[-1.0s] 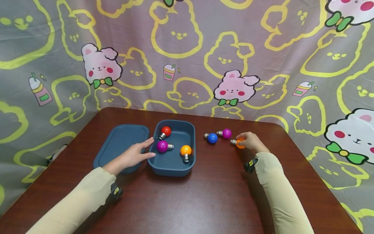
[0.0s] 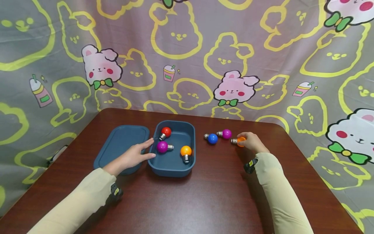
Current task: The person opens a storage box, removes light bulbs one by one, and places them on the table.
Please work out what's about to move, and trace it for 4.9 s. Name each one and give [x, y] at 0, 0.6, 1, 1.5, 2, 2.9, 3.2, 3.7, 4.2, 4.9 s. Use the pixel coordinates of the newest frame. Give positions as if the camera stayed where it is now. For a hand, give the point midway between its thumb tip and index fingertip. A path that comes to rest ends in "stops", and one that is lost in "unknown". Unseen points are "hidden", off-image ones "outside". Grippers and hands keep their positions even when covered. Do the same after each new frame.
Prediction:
yellow-orange light bulb: [186, 153] [186, 153] [186, 153] [186, 153] [186, 153] [186, 153] [185, 153] [185, 156] [182, 153] [187, 144]
right hand: [238, 140] [239, 139] [235, 131] [216, 125] [192, 134] [177, 150] [179, 153] [181, 157] [177, 154] [183, 145]

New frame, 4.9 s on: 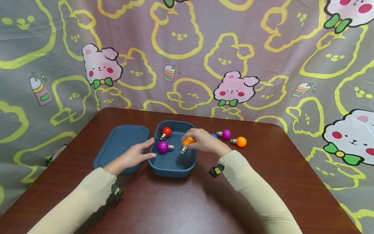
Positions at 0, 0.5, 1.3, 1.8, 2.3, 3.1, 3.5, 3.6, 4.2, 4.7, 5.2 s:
yellow-orange light bulb: [188, 144] [202, 135] [226, 137] [227, 144] [226, 146] stops
right hand: [183, 145] [199, 135] [222, 136] [224, 142] [224, 144] [224, 144] [224, 144] [224, 144] [224, 144] [226, 138] [214, 127]

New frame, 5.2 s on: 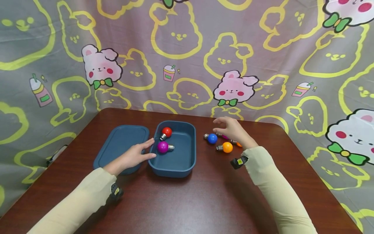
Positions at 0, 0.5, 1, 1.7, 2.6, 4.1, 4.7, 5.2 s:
purple light bulb: [164, 148] [164, 148] [164, 148] [163, 147] [165, 148] [178, 134] [190, 129] [207, 125]
right hand: [213, 127] [188, 126] [165, 133] [158, 144] [160, 149] [173, 132] [188, 128] [207, 122]

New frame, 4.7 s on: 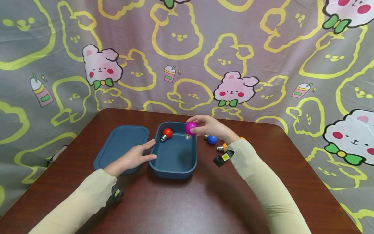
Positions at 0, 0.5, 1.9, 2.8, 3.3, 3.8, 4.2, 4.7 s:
purple light bulb: [191, 129] [208, 125] [246, 146] [245, 152] [245, 152] stops
right hand: [188, 128] [208, 123] [247, 146] [245, 152] stops

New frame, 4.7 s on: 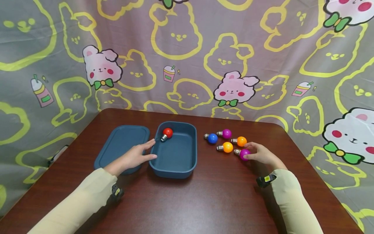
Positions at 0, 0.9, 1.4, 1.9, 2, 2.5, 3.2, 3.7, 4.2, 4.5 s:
purple light bulb: [243, 154] [243, 155] [242, 156] [242, 156] [242, 156] [241, 157] [235, 159] stops
right hand: [244, 152] [244, 152] [243, 152] [243, 152] [243, 152] [243, 151] [238, 144] [233, 141] [220, 131] [207, 120]

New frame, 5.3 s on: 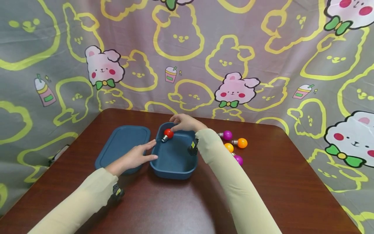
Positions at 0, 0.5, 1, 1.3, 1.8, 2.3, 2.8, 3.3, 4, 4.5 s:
red light bulb: [168, 135] [167, 134] [167, 137] [168, 140] [168, 140] [176, 129] [199, 122] [221, 123] [244, 141] [247, 151]
right hand: [170, 125] [165, 132] [165, 136] [166, 138] [166, 140] [174, 129] [196, 123] [219, 124] [242, 141] [245, 151]

